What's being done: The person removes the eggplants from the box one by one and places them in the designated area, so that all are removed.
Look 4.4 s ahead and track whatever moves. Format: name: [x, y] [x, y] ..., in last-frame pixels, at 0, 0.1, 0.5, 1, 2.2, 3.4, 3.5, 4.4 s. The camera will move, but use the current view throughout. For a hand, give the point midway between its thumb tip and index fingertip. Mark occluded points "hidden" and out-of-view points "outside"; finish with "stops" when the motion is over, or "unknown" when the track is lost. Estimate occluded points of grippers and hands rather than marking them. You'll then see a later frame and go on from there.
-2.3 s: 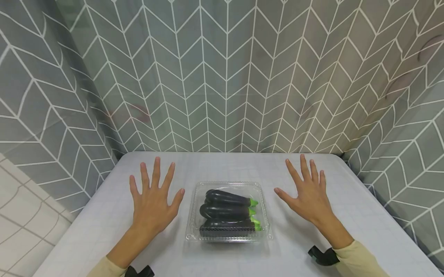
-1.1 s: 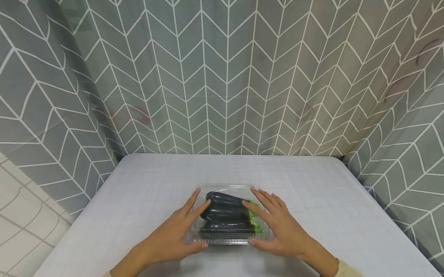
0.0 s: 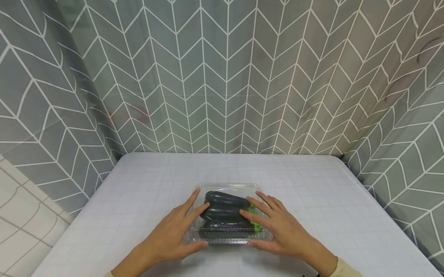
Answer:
left hand: [205, 226] [205, 226] [205, 227] [205, 228] [206, 228] [203, 231] [202, 230] [196, 220]
right hand: [244, 231] [244, 230] [245, 231] [244, 233] [253, 223] [253, 223] [254, 224] [251, 221]

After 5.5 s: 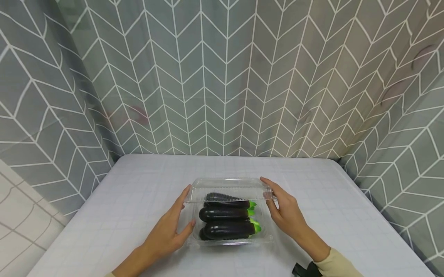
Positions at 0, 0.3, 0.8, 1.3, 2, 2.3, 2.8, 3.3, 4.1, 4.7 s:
clear plastic clamshell box: [230, 211] [229, 210] [228, 203] [230, 201] [228, 199] [228, 198] [228, 198] [228, 199] [227, 201] [227, 203]
right hand: [264, 189] [263, 185] [263, 177] [264, 177] [257, 180] [258, 179] [257, 180] [256, 182] [256, 185] [246, 199]

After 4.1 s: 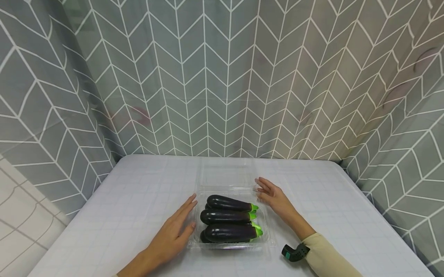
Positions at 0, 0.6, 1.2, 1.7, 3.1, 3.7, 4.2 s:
dark purple eggplant: [233, 232] [233, 232] [232, 233] [233, 233] [237, 213] [247, 196] [255, 184]
right hand: [257, 186] [247, 200] [236, 235] [236, 234] [242, 216] [251, 199] [259, 186]

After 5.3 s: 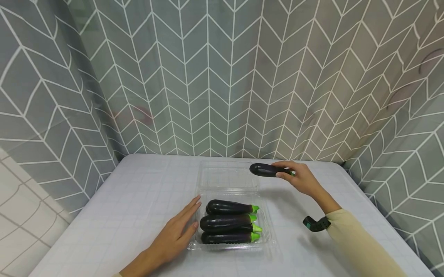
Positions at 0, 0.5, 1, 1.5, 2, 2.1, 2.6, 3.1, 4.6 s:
dark purple eggplant: [271, 171] [277, 167] [280, 166] [281, 168] [282, 171] [281, 172] stops
right hand: [275, 171] [280, 167] [284, 166] [285, 167] [284, 170] [284, 171] [283, 172] [284, 172] [265, 174]

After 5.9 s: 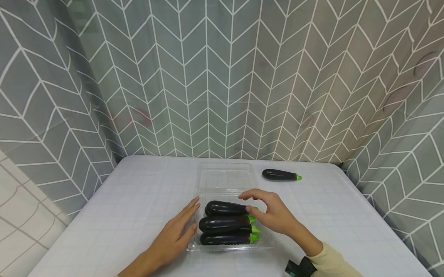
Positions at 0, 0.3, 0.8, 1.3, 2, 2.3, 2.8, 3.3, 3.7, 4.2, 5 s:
dark purple eggplant: [226, 224] [226, 224] [226, 224] [226, 224] [225, 225] [226, 223] [229, 221] [232, 218] [234, 213] [240, 206] [254, 190]
right hand: [242, 206] [239, 211] [234, 219] [233, 224] [230, 229] [232, 226] [235, 224] [238, 220] [240, 217] [246, 208] [261, 194]

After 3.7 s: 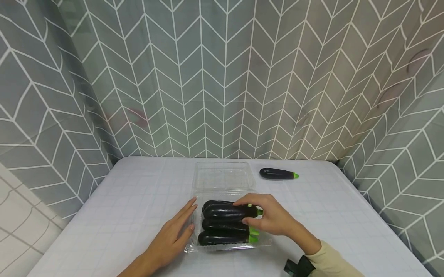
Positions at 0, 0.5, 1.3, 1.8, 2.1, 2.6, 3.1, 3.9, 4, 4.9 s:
dark purple eggplant: [232, 212] [237, 205] [251, 189] [257, 185] [260, 183] [267, 180] [274, 177] [280, 175] [281, 175] [283, 180]
right hand: [237, 216] [243, 208] [258, 193] [264, 188] [266, 185] [272, 182] [279, 180] [286, 177] [287, 176] [289, 181]

